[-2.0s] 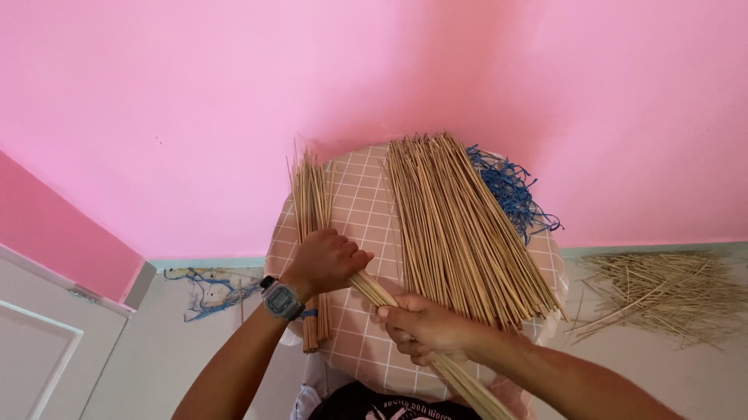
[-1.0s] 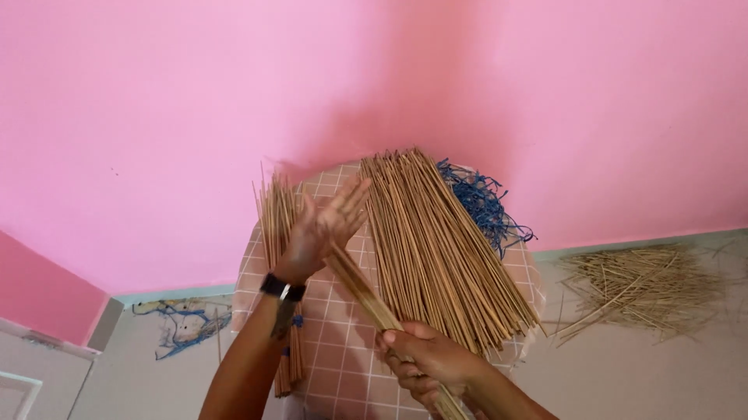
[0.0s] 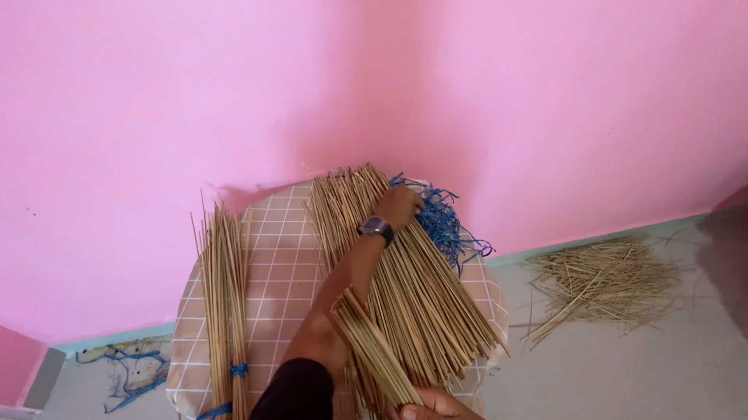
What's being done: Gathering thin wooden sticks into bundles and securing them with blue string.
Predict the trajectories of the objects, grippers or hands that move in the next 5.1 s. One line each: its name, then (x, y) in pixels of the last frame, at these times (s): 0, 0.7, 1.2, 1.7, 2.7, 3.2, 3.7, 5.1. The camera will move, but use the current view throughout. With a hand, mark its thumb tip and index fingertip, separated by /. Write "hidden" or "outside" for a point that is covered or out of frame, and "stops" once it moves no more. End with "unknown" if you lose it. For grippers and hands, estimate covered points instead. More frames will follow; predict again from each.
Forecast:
bundle of thin wooden sticks: (397, 387) (364, 410) (363, 417) outside (345, 400) (344, 395) (311, 417) (329, 401)
piece of blue string: hidden (329, 189) (340, 248) (337, 288) (302, 335) (282, 354) hidden (272, 293)
piece of blue string: hidden (356, 200) (357, 225) stops
piece of blue string: hidden hidden (339, 296) (320, 308) stops
left hand: (419, 211)/(418, 214) (338, 194)/(340, 190) (326, 236)/(335, 205) (351, 275)/(339, 287) (285, 342)/(292, 346) (259, 363)/(271, 345) (243, 332)/(268, 328) (207, 308)/(266, 251)
right hand: (406, 408)/(397, 419) outside outside outside (309, 370)/(301, 336) (309, 363)/(294, 336) (286, 387)/(276, 347) (280, 419)/(270, 388)

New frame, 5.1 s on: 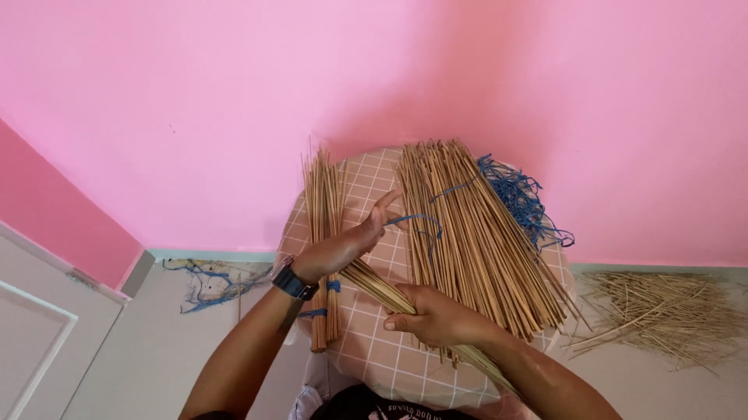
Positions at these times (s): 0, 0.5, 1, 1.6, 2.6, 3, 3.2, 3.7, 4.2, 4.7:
bundle of thin wooden sticks: (427, 323) (437, 338) (443, 346) (444, 347) (432, 333) (417, 339) (418, 331) (414, 338) (439, 333) (432, 368)
piece of blue string: (409, 217) (407, 193) (393, 197) (380, 192) (357, 215) (393, 293) (405, 296) (381, 308) (399, 293) (395, 345)
left hand: (372, 210)/(398, 185) (371, 185)/(405, 176) (357, 197)/(389, 181) (339, 199)/(383, 199) (361, 253)/(372, 253) (368, 301)/(367, 309) (359, 279)/(370, 293) (381, 271)/(379, 299) (381, 297)/(384, 298) (404, 341)/(395, 336)
right hand: (386, 325)/(374, 302) (385, 323)/(380, 294) (388, 323)/(380, 297) (390, 310)/(398, 315) (400, 300)/(394, 258) (386, 311)/(369, 269) (389, 307)/(375, 268) (380, 302)/(378, 266) (405, 294)/(396, 259) (402, 354)/(409, 369)

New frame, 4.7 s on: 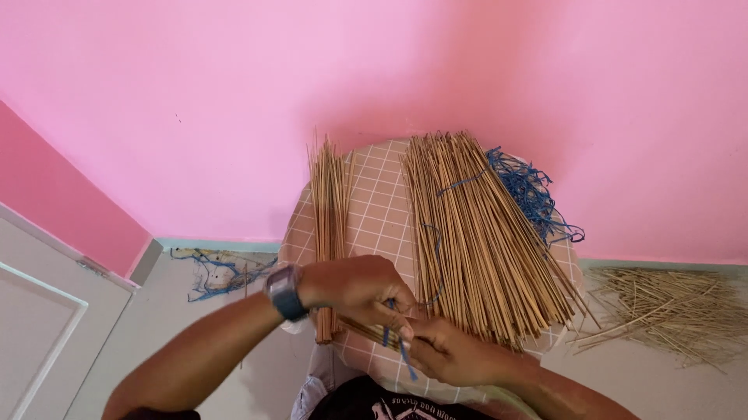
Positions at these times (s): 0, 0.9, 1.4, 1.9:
bundle of thin wooden sticks: (435, 362) (437, 352) (430, 342) (426, 338)
piece of blue string: (397, 338) (407, 316) (408, 289) (406, 277)
left hand: (405, 334)/(397, 330) (407, 301)/(403, 300) (398, 288)/(394, 306) (388, 285)/(373, 305)
right hand: (405, 348)/(411, 363) (410, 326)/(404, 292) (411, 298)/(400, 275) (412, 273)/(402, 276)

